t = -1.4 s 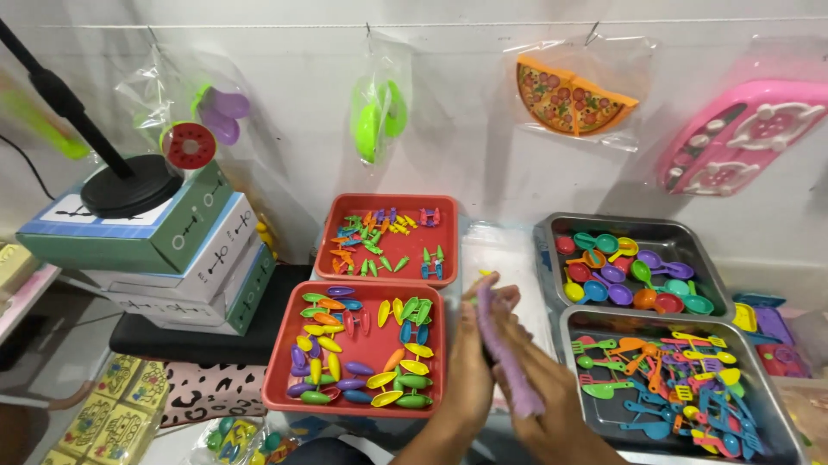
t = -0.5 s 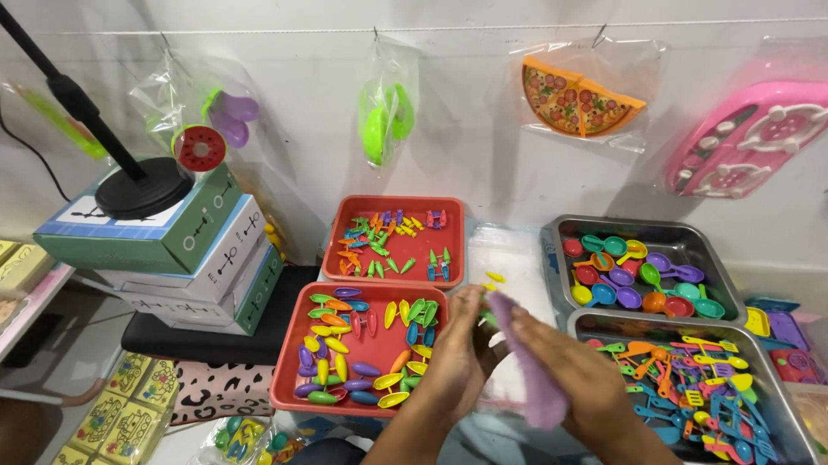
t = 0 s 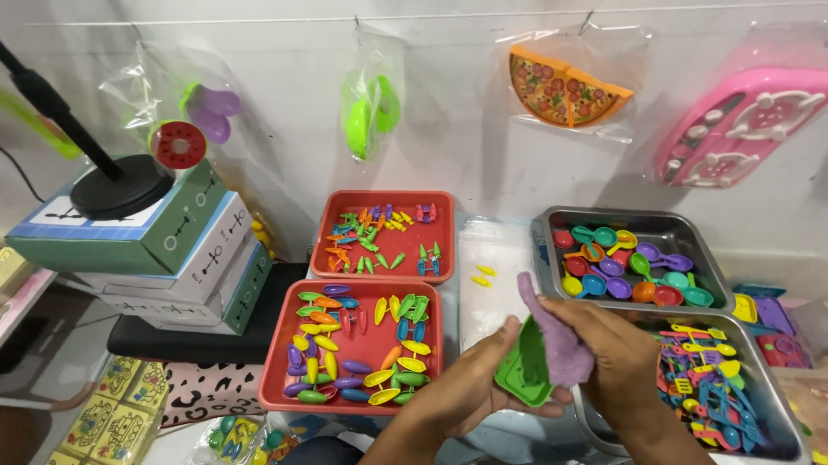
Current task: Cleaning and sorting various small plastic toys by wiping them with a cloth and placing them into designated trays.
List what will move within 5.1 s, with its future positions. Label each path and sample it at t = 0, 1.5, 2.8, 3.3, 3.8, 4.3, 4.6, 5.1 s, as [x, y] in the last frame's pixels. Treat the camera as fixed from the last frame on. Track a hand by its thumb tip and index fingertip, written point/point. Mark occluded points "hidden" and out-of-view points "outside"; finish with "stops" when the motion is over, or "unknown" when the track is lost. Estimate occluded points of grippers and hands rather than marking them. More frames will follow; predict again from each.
purple cloth: [556, 340] [558, 321] [534, 344] [553, 317] [543, 332] [535, 337] [544, 330] [526, 349]
green rectangular plastic toy: [525, 366] [495, 311] [507, 335] [494, 312] [506, 312] [505, 317] [491, 308] [502, 310]
left hand: [503, 314]/[558, 342] [466, 295]/[503, 290] [498, 314]/[519, 299] [467, 297]/[489, 299] [494, 312]/[518, 288] [482, 306]/[509, 298] [471, 301]/[494, 297] [478, 308]/[486, 300]
right hand: [555, 340]/[547, 301] [557, 324]/[543, 295] [522, 357]/[516, 308] [547, 324]/[538, 292] [532, 334]/[514, 313] [530, 337]/[524, 293] [537, 339]/[522, 299] [521, 357]/[510, 315]

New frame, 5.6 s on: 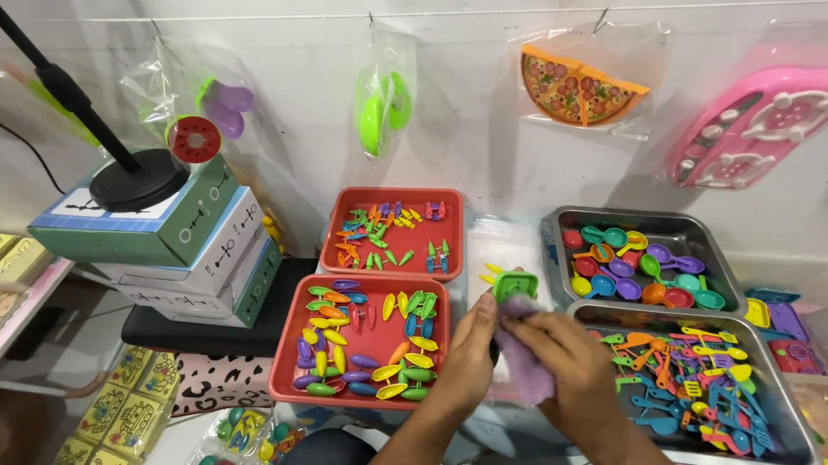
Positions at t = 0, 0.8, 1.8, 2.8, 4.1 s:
purple cloth: [523, 355] [533, 357] [524, 348] [538, 358] [549, 314]
green rectangular plastic toy: [512, 294] [493, 300] [492, 309] [482, 298] [479, 316]
left hand: [480, 301]/[504, 298] [464, 293]/[507, 294] [468, 302]/[501, 274] [453, 295]/[478, 290] [491, 304]/[486, 276]
right hand: [518, 359]/[510, 320] [514, 360]/[507, 330] [518, 347]/[501, 332] [522, 355]/[514, 324] [548, 319]/[532, 293]

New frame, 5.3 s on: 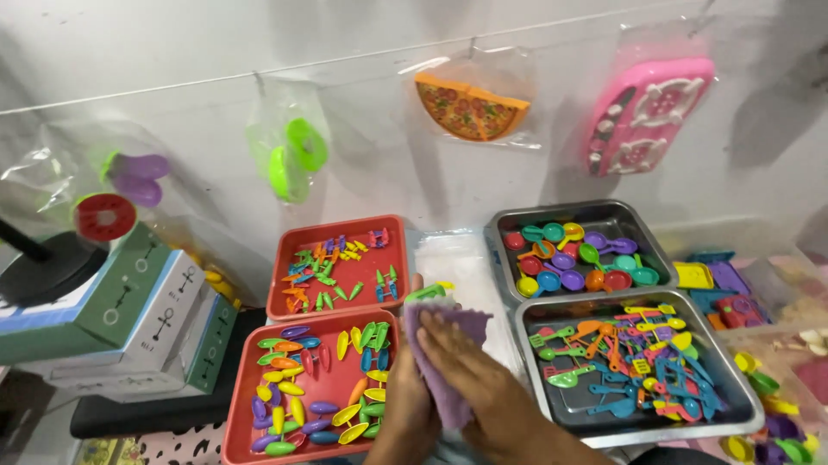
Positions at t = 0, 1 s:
purple cloth: [444, 355] [618, 275]
green rectangular plastic toy: [424, 297] [506, 332]
left hand: [421, 325]/[424, 282] [503, 328]/[493, 288]
right hand: [444, 402]/[423, 330] [626, 271]/[613, 251]

